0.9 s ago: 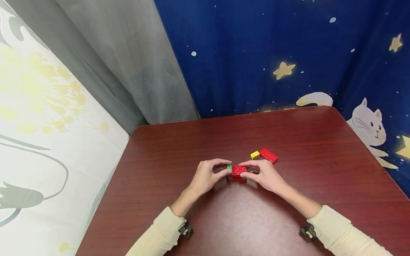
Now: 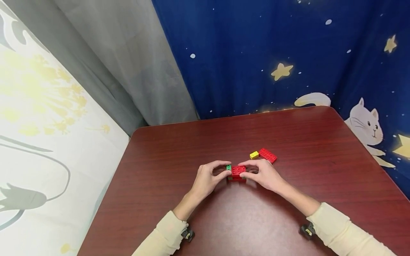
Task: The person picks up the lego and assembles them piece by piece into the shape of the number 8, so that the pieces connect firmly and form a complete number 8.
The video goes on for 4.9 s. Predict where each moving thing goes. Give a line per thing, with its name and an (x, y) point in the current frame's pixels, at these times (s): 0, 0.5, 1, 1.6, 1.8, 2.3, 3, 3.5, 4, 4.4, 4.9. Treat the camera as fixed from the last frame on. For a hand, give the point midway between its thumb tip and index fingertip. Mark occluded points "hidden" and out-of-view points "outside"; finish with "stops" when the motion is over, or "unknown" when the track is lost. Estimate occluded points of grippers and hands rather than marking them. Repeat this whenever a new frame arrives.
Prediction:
small yellow lego brick: (254, 155) (254, 155) (254, 155) (254, 155) (252, 154) (252, 154) (252, 155) (251, 155) (248, 157) (247, 158) (244, 166)
right hand: (235, 171) (240, 169) (251, 163) (254, 157) (253, 156) (250, 155) (248, 155) (248, 155) (245, 158) (243, 158) (240, 167)

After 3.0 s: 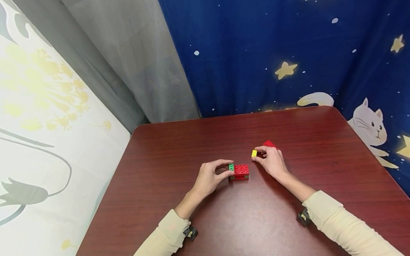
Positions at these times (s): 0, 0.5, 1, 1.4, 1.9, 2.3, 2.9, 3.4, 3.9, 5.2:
small yellow lego brick: (254, 154) (254, 154) (251, 155) (250, 157) (247, 165) stops
right hand: (251, 153) (251, 154) (248, 157) (246, 157) (243, 166) stops

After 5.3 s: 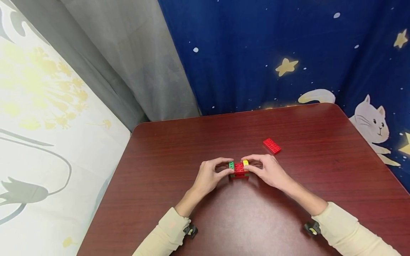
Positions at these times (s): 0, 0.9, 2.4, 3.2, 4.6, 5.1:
long red lego brick: (272, 146) (272, 146) (272, 146) (272, 146) (270, 144) (257, 147)
right hand: (240, 165) (239, 165) (241, 163) (271, 143) (269, 146) (258, 148)

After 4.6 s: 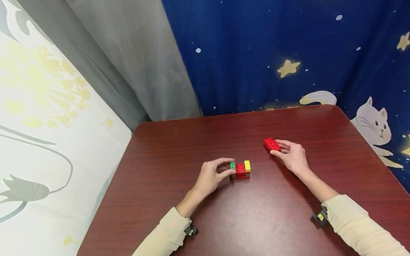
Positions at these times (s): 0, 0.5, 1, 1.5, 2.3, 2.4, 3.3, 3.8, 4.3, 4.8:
long red lego brick: (272, 145) (260, 148) (249, 150) (245, 158) (241, 162) stops
right hand: (271, 147) (260, 149) (252, 151) (247, 157) (243, 162) stops

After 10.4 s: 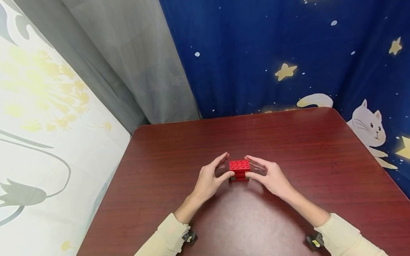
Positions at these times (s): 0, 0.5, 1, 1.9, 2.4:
small yellow lego brick: (247, 172) (247, 172) (248, 171) (244, 160) (243, 160)
long red lego brick: (240, 166) (240, 166) (239, 165) (236, 155) (237, 155)

